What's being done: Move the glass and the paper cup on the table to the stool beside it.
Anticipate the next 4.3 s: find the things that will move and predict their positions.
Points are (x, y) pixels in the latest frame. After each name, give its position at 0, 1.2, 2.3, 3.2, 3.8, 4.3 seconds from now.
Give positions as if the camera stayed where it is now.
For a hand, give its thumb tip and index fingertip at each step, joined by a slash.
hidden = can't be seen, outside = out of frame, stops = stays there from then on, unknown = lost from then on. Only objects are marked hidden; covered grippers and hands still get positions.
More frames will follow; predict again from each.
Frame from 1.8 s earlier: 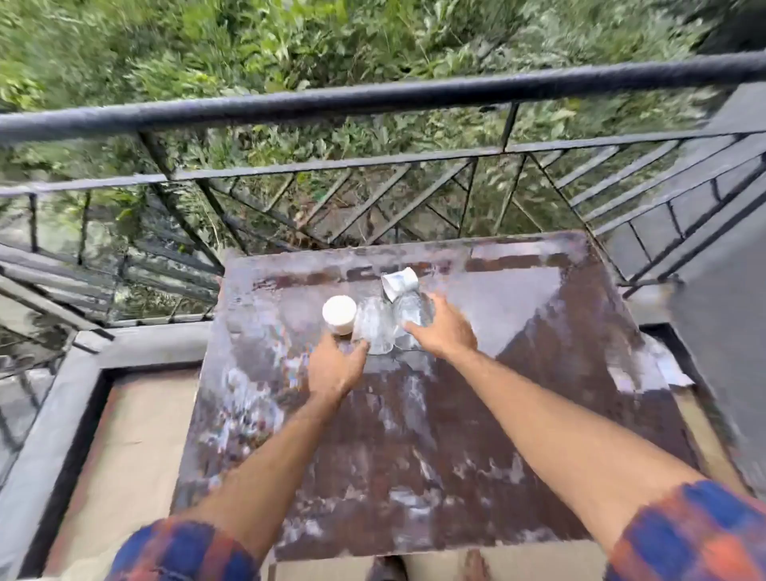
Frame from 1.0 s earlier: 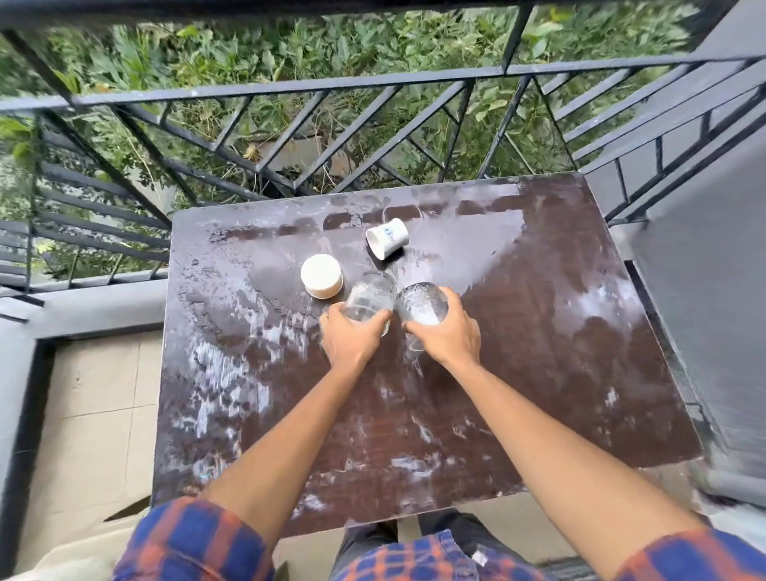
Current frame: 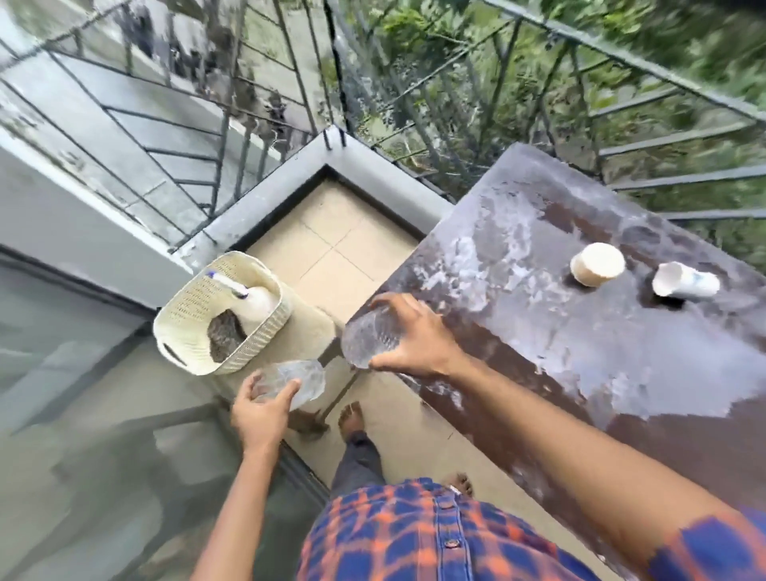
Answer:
clear drinking glass: (291, 383) (243, 378) (225, 379) stops
clear drinking glass: (372, 338) (271, 357) (266, 354) stops
white paper cup: (597, 265) (597, 265) (597, 265) (597, 265) (584, 256) (421, 250)
small white mug: (685, 281) (685, 281) (685, 281) (685, 281) (654, 281) (520, 256)
left hand: (299, 383)/(266, 377) (265, 380)/(234, 379) (247, 349)/(247, 339) (569, 278)/(558, 249) (597, 271)/(591, 239) (441, 260)/(420, 231)
right hand: (371, 363)/(373, 309) (278, 374)/(266, 352) (298, 325)/(299, 315) (674, 312)/(686, 278) (664, 295)/(668, 264) (497, 261)/(532, 228)

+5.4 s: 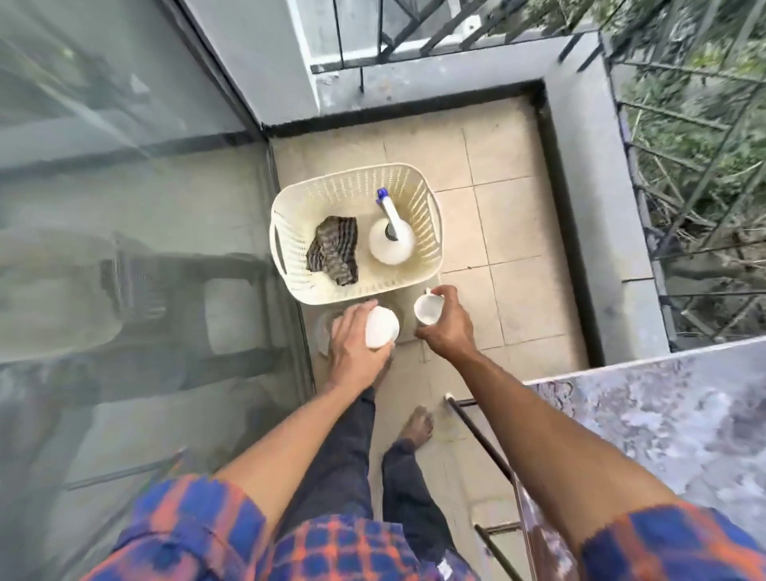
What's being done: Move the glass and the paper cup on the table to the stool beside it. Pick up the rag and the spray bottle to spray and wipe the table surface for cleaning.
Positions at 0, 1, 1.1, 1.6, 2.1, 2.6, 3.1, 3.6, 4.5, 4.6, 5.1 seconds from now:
white paper cup: (379, 327) (366, 337) (369, 334) (374, 321) stops
small white mug: (429, 308) (412, 310) (411, 311) (417, 310) stops
dark checkered rag: (334, 249) (334, 249) (334, 249) (334, 249) (334, 249) (334, 249) (339, 243) (337, 238) (589, 430) (576, 455) (487, 431)
white spray bottle with blue nozzle: (391, 235) (391, 235) (391, 235) (391, 235) (391, 235) (391, 235) (385, 236) (382, 199) outside outside outside
left hand: (392, 340)/(373, 304) (389, 344)/(347, 305) (390, 342)/(349, 303) (400, 331)/(357, 308) (389, 334)/(361, 312) (351, 256)/(326, 241) (355, 258)/(319, 225) (340, 235)/(338, 226) (631, 441)/(633, 435) (618, 469)/(617, 460) (531, 445)/(509, 422)
right hand: (417, 332)/(434, 296) (416, 334)/(417, 293) (413, 336)/(416, 292) (420, 324)/(434, 297) (428, 315)/(442, 295) (410, 264)/(408, 208) (377, 254)/(381, 211) (354, 192)/(365, 174) outside outside outside

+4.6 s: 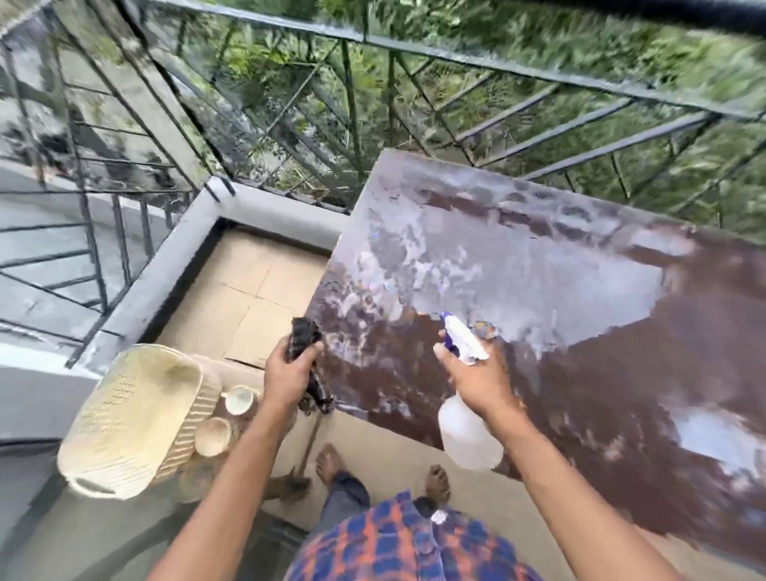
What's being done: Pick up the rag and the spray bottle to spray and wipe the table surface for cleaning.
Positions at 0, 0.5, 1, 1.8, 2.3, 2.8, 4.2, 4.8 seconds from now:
dark checkered rag: (308, 363) (265, 411) (242, 390) (288, 394) (315, 391) (275, 384) (310, 352) (345, 343)
white spray bottle with blue nozzle: (469, 403) (396, 477) (370, 484) (414, 532) (441, 553) (352, 460) (406, 395) (489, 402)
left hand: (319, 345)/(315, 342) (277, 388)/(267, 392) (254, 374)/(246, 374) (305, 377)/(300, 369) (331, 379)/(327, 367) (290, 368)/(285, 360) (326, 337)/(319, 336) (361, 331)/(350, 326)
right hand: (434, 348)/(438, 345) (343, 424)/(359, 437) (332, 416)/(350, 448) (409, 439)/(403, 480) (458, 460)/(443, 487) (331, 378)/(341, 423) (379, 322)/(386, 357) (473, 323)/(472, 358)

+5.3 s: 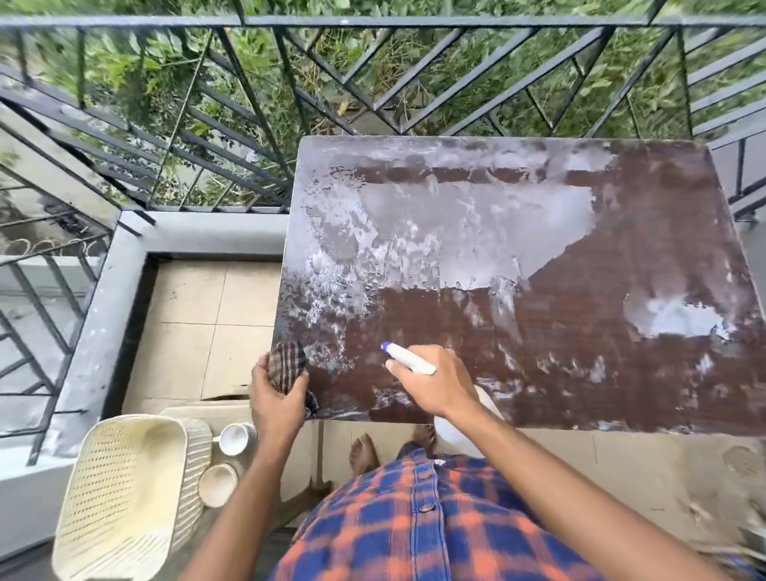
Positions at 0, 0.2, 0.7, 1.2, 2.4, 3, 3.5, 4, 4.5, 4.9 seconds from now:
dark checkered rag: (288, 371) (288, 370) (289, 384) (372, 399) (307, 401) (476, 387) (428, 384) (507, 397) (483, 380) (514, 353)
white spray bottle with blue nozzle: (449, 405) (446, 427) (435, 459) (433, 460) (506, 459) (534, 461) (548, 469) (568, 469) (565, 445) (564, 458)
left hand: (306, 372)/(274, 354) (302, 381)/(267, 357) (290, 368)/(280, 337) (380, 403)/(366, 367) (300, 400)/(272, 396) (478, 395)/(470, 359) (437, 396)/(418, 363) (511, 411)/(503, 372) (494, 393)/(474, 357) (523, 367)/(527, 334)
right hand: (391, 360)/(414, 381) (395, 373)/(407, 395) (384, 407)/(406, 424) (390, 405)/(399, 414) (460, 406)/(467, 419) (506, 396)/(514, 414) (538, 405)/(536, 416) (560, 407)/(556, 419) (551, 386)/(551, 398) (549, 399)/(548, 412)

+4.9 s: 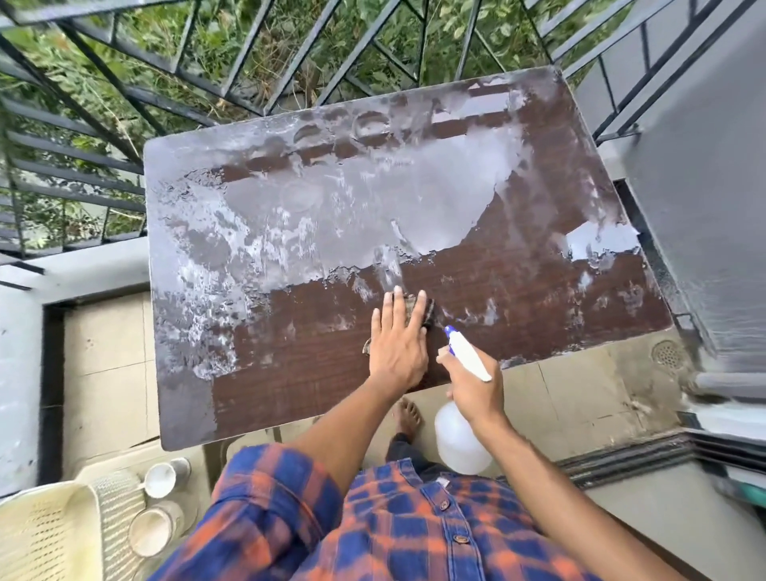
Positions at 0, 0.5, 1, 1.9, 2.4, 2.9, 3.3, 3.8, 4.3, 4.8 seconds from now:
dark checkered rag: (409, 317) (346, 314) (181, 369) (178, 304) (231, 287) (385, 267) (393, 261) (377, 233) (212, 251) (180, 305)
white spray bottle with blue nozzle: (464, 409) (426, 415) (345, 399) (293, 383) (366, 362) (449, 333) (448, 324) (415, 317) (331, 327) (285, 346)
left hand: (420, 330)/(418, 296) (352, 318)/(353, 285) (178, 367)/(169, 335) (178, 306)/(159, 283) (249, 279)/(231, 257) (411, 270)/(405, 243) (416, 266)/(413, 238) (394, 237)/(393, 212) (221, 243)/(209, 224) (180, 298)/(163, 279)
right hand: (443, 355)/(445, 368) (403, 362)/(409, 373) (310, 359)/(313, 364) (261, 344)/(259, 347) (330, 321)/(333, 326) (421, 289)/(421, 292) (425, 276)/(423, 279) (398, 267)/(395, 270) (306, 276)/(308, 287) (258, 295)/(258, 305)

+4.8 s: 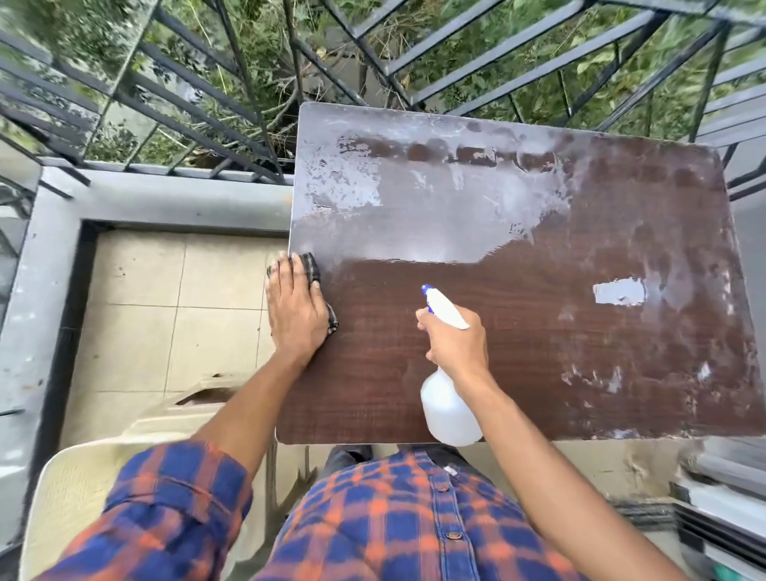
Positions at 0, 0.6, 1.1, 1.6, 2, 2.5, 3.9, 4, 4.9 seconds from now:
dark checkered rag: (306, 291) (309, 233) (369, 196) (519, 212) (527, 170) (531, 146) (308, 157) (325, 159) (506, 164)
white spray bottle with blue nozzle: (449, 377) (413, 318) (466, 283) (564, 295) (571, 261) (583, 246) (458, 241) (472, 241) (558, 245)
left hand: (311, 285)/(293, 259) (313, 227)/(297, 202) (390, 190)/(375, 167) (544, 224)/(537, 199) (553, 178)/(541, 161) (553, 142)/(546, 122) (319, 146)/(299, 125) (342, 150)/(323, 129) (529, 183)/(536, 155)
right hand: (424, 314)/(422, 325) (374, 256)/(379, 271) (442, 230)/(438, 238) (554, 241)/(550, 240) (560, 205)/(560, 209) (566, 188)/(571, 196) (423, 189)/(427, 200) (436, 189)/(439, 198) (544, 186)/(542, 186)

